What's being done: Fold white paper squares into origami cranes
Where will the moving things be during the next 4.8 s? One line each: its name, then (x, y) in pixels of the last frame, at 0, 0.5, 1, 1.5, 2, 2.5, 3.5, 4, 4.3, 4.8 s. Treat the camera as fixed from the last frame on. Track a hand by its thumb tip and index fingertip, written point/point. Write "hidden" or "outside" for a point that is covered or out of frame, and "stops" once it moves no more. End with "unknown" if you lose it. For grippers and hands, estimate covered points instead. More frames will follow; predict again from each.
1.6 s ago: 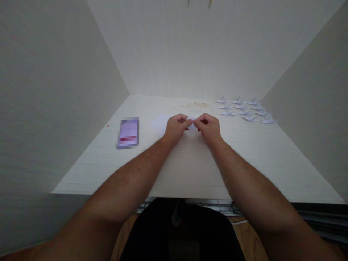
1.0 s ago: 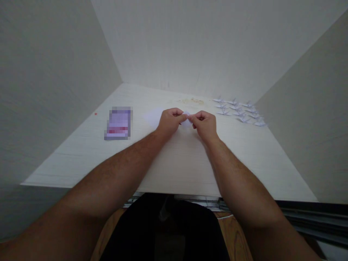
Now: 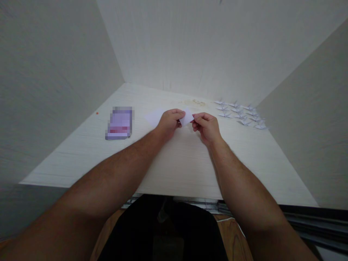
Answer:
folded white paper square: (187, 119) (188, 120) (189, 118) (192, 116) (194, 116) (193, 116) (192, 119) stops
left hand: (186, 114)/(183, 117) (188, 116)/(185, 119) (190, 118)/(186, 120) (189, 121)/(185, 124) (191, 121)/(187, 125) (189, 124)/(187, 128) (189, 130)/(186, 131) stops
right hand: (193, 116)/(193, 118) (194, 122)/(192, 113) (193, 124)/(194, 121) (194, 123)/(195, 120) (196, 118)/(200, 118) (196, 117)/(202, 117) (195, 119)/(200, 118) stops

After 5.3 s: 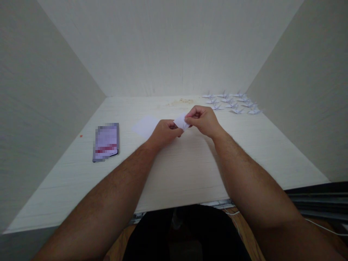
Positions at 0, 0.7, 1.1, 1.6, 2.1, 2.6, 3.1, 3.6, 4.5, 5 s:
folded white paper square: (182, 122) (182, 122) (182, 122) (180, 121) (181, 121) (179, 123) (178, 121) (178, 119) (177, 121) (175, 119)
left hand: (182, 132)/(179, 135) (183, 131)/(180, 135) (183, 131)/(180, 136) (186, 129)/(183, 130) (187, 130)/(182, 132) (182, 126)/(178, 129) (182, 122)/(176, 126) (179, 122)/(176, 125) (177, 117)/(175, 122) (175, 114)/(173, 121)
right hand: (183, 120)/(189, 118) (185, 119)/(188, 118) (185, 120)/(192, 115) (183, 120)/(190, 116) (184, 120)/(192, 114) (182, 123)/(188, 117) (180, 122)/(185, 123) (180, 121)/(184, 124) (177, 121)/(184, 127) (175, 119)/(181, 124)

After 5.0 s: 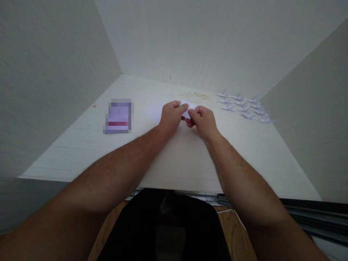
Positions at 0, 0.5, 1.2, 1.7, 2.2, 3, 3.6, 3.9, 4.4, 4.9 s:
right hand: (187, 110)/(192, 116) (186, 115)/(189, 116) (189, 114)/(191, 111) (190, 112)/(192, 116) (189, 114)/(191, 118) stops

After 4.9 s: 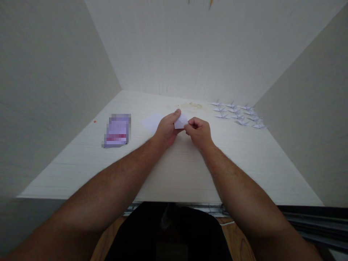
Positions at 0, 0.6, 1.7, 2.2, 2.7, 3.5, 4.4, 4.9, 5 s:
left hand: (184, 111)/(181, 118) (183, 112)/(178, 115) (185, 120)/(182, 118) (187, 122)/(183, 121) (186, 121)/(184, 125) stops
right hand: (185, 126)/(188, 130) (184, 125)/(185, 124) (188, 120)/(193, 119) (190, 120)/(194, 118) (189, 121)/(190, 120) (189, 122)/(186, 121) (188, 120)/(189, 122) (187, 122)/(189, 126) (187, 123)/(189, 127)

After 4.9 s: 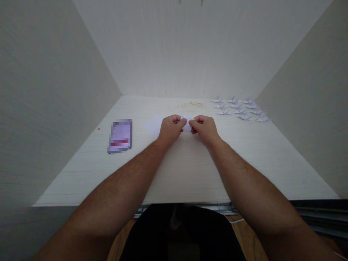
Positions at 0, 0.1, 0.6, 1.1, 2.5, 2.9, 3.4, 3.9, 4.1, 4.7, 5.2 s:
left hand: (187, 119)/(184, 125) (187, 120)/(185, 125) (187, 119)/(184, 125) (190, 125)/(187, 128) (191, 128)/(186, 131) (189, 127)/(185, 130) (189, 128)/(186, 130) (193, 128)/(187, 130) stops

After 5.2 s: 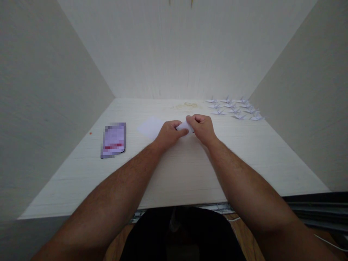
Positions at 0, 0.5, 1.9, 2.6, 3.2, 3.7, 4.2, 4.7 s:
left hand: (188, 131)/(184, 132) (188, 129)/(183, 131) (183, 127)/(179, 126) (184, 126)/(179, 126) (186, 125)/(181, 126) (185, 125)/(180, 124) (183, 122)/(179, 122) (176, 111)/(176, 121)
right hand: (187, 118)/(191, 127) (185, 124)/(186, 124) (184, 128)/(187, 129) (185, 126)/(188, 127) (184, 125)/(188, 127) (183, 125)/(186, 128) (182, 125)/(186, 128) (185, 126)/(187, 129)

